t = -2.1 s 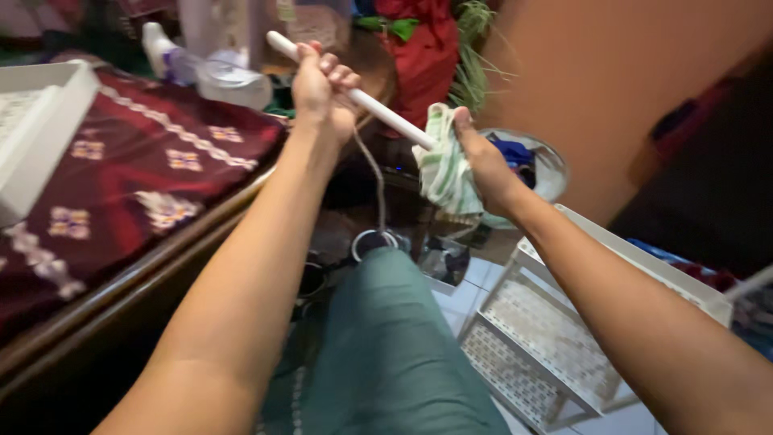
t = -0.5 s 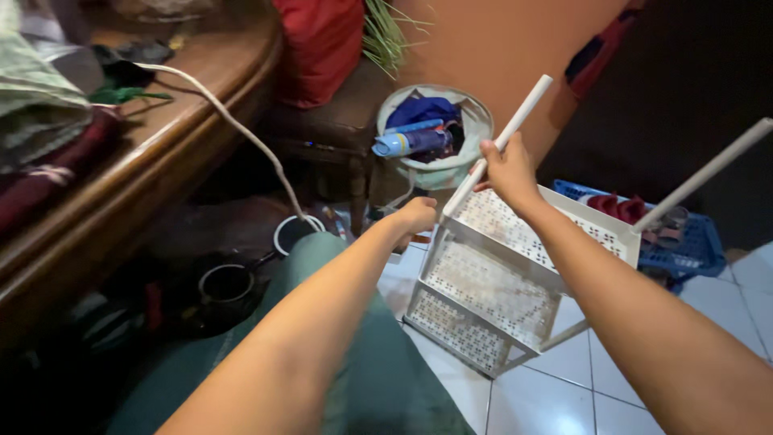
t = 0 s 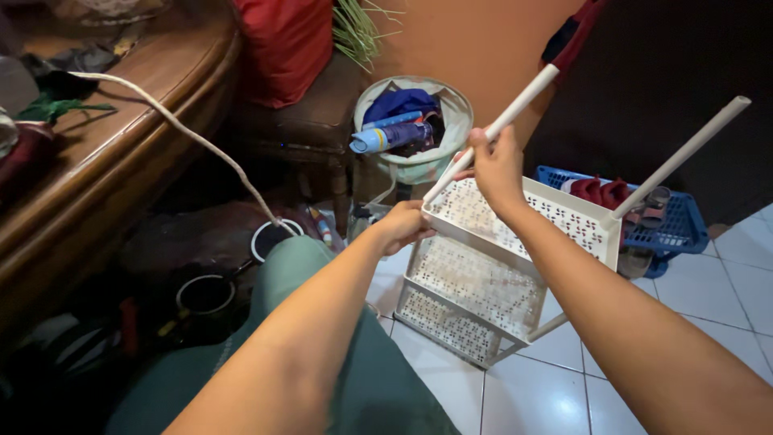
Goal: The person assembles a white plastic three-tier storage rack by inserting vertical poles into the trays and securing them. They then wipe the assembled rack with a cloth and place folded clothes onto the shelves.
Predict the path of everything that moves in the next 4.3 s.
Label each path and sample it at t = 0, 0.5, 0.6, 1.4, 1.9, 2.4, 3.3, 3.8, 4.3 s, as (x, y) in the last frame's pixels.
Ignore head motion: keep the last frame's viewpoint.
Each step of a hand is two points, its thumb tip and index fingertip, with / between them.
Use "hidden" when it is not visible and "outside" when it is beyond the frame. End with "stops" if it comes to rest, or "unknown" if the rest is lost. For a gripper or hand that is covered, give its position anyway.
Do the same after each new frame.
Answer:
white plastic pole: (492, 133) (465, 140) (463, 143) (452, 142) (451, 148) (444, 147) (372, 160) stops
green and white striped cloth: (6, 130) (6, 130) (6, 130) (6, 130) (6, 130) (6, 130) outside outside outside
white three-tier rack: (495, 268) (506, 267) (506, 264) (504, 264) (503, 265) (497, 270) outside stops
left hand: (433, 220)/(444, 208) (428, 218)/(440, 206) (430, 218)/(440, 206) (436, 219)/(444, 208) (436, 220)/(443, 213) (432, 220)/(439, 216) outside outside outside
right hand: (475, 132)/(483, 135) (447, 150)/(455, 145) (443, 154)/(451, 147) (434, 97)/(433, 121) (455, 75)/(443, 112) (438, 88)/(432, 130) outside outside outside

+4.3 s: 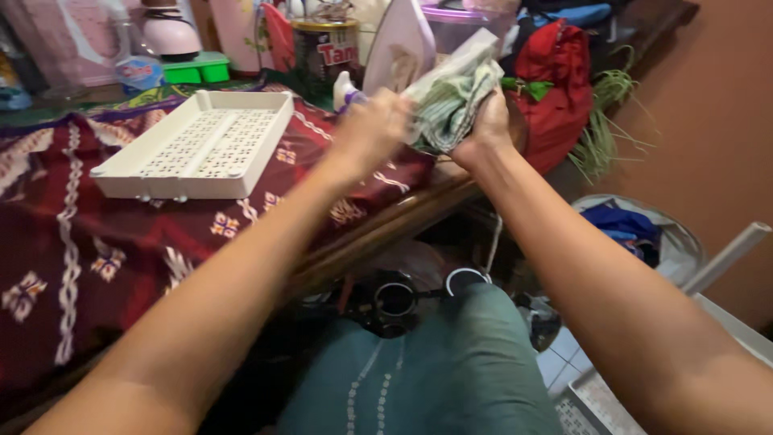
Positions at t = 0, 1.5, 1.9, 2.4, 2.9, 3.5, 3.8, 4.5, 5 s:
white plastic pole: (722, 263) (722, 263) (722, 263) (722, 263) (722, 263) (722, 263) (722, 263) (734, 301) (753, 274)
white plastic pole: (425, 87) (620, 176) (588, 164) (577, 150) (375, 119) (346, 120) (473, 120) outside outside
green and white striped cloth: (453, 103) (639, 162) (591, 159) (543, 168) (445, 175) (362, 115) (362, 115) hidden hidden
white three-tier rack: (652, 381) (652, 381) (652, 381) (652, 381) (652, 381) (652, 381) (652, 381) outside outside
left hand: (407, 102)/(404, 101) (574, 199)/(570, 223) (541, 180)/(542, 210) (539, 158)/(537, 145) (314, 70)/(331, 76) (292, 50)/(320, 65) (445, 64)/(459, 66) outside/(731, 371) outside/(735, 368)
right hand: (484, 65)/(452, 69) (670, 161)/(622, 161) (642, 143)/(604, 138) (554, 145)/(544, 146) (432, 154)/(430, 156) (388, 65)/(384, 88) (479, 128)/(476, 149) outside outside

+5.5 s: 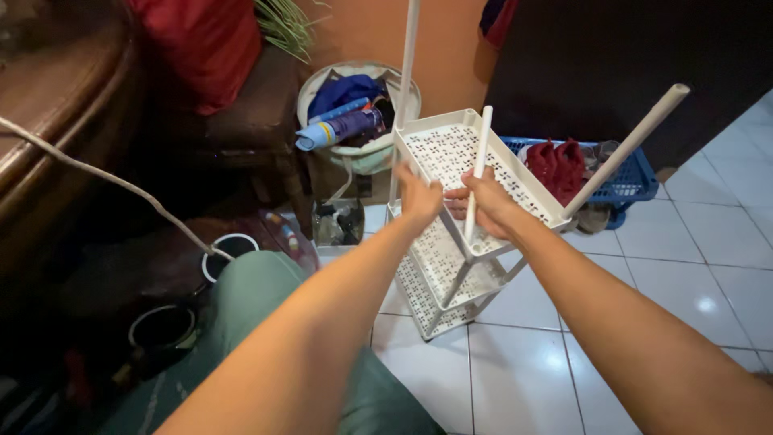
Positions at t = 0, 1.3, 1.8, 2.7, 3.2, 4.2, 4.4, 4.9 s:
white plastic pole: (407, 58) (393, 25) (393, 25) (393, 25) (393, 25) (459, 19) (531, 58) (520, 69)
white plastic pole: (477, 175) (427, 118) (412, 140) (402, 140) (411, 142) (343, 94) (348, 74) (349, 51)
white three-tier rack: (465, 230) (432, 220) (434, 213) (432, 218) (432, 219) (422, 211) (431, 230) (421, 228)
left hand: (436, 185)/(409, 166) (424, 219)/(395, 178) (417, 221)/(391, 179) (415, 215)/(390, 174) (415, 219)/(385, 179) (407, 197)/(413, 199) (372, 163)/(385, 175) (343, 169)/(359, 173)
right hand: (464, 179)/(468, 178) (404, 110)/(418, 148) (388, 135)/(395, 170) (370, 73)/(388, 117) (414, 48)/(412, 102) (359, 149)/(366, 76) (369, 229)/(341, 210) (389, 211)/(390, 201)

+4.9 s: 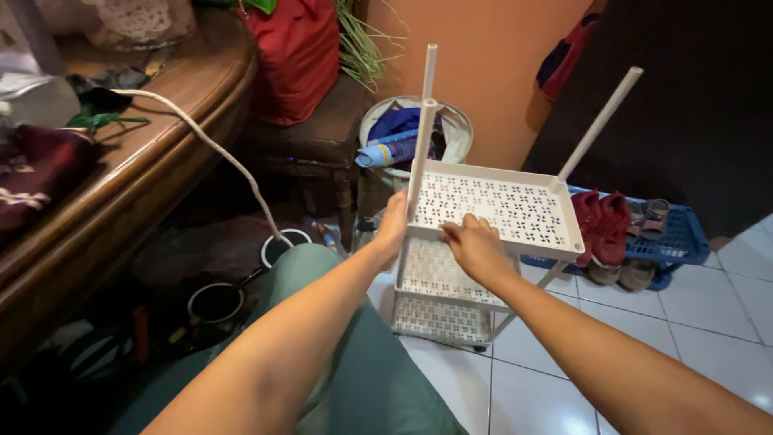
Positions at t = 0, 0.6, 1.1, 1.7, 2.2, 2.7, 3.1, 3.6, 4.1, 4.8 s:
white plastic pole: (598, 126) (641, 133) stops
white plastic pole: hidden hidden outside outside outside (215, 67) (289, 74) (37, 107) outside (152, 47)
green and white striped cloth: hidden outside outside outside outside outside (347, 55) (164, 72) (91, 80) outside
white three-tier rack: (471, 256) (427, 279) stops
left hand: (402, 196)/(414, 201) (373, 182)/(369, 165) outside outside outside (209, 100)/(227, 150) (281, 86)/(300, 142) outside outside outside/(115, 1)
right hand: (441, 237)/(443, 229) (375, 194)/(365, 172) outside outside outside outside (308, 32)/(294, 52) (51, 118)/(23, 82) outside (176, 63)/(180, 60)

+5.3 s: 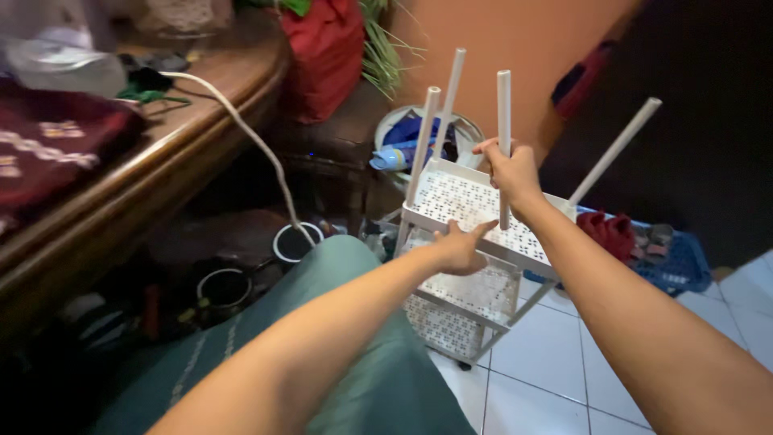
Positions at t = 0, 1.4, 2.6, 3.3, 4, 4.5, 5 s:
white plastic pole: (614, 152) (614, 152) (614, 152) (630, 150) (508, 177) (565, 176) (610, 147)
white plastic pole: (448, 105) (448, 105) (448, 105) (462, 93) (456, 102) (472, 96) (452, 93)
white plastic pole: (504, 150) (639, 196) (666, 211) (611, 207) (393, 179) (461, 197) (577, 203)
white three-tier rack: (471, 266) (501, 250) (496, 254) (482, 255) (423, 256) (452, 248) (471, 255)
left hand: (482, 264)/(492, 221) (551, 282)/(541, 266) (549, 291)/(541, 275) (454, 253)/(468, 231) (272, 186)/(279, 162) (418, 240)/(417, 189) (428, 265)/(447, 219)
right hand: (487, 143)/(478, 153) (598, 174)/(596, 205) (589, 189)/(583, 220) (518, 243)/(562, 241) (366, 203)/(378, 198) (447, 242)/(457, 227) (531, 230)/(535, 210)

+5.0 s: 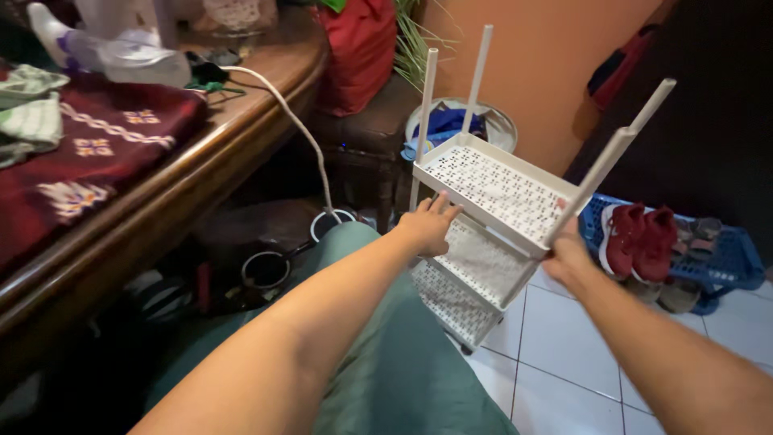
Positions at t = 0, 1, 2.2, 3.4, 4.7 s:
white plastic pole: (588, 187) (634, 183) stops
green and white striped cloth: (27, 115) (27, 115) outside (282, 109) (448, 102)
white three-tier rack: (486, 242) (478, 269) stops
white perforated tray: hidden hidden outside (346, 20) (438, 176)
left hand: (439, 247)/(461, 204) (456, 204)/(468, 174) outside (237, 47)/(275, 90) (352, 141)/(365, 170)
right hand: (550, 220)/(557, 201) (463, 168)/(448, 171) outside (288, 152)/(261, 138) (426, 102)/(424, 88)

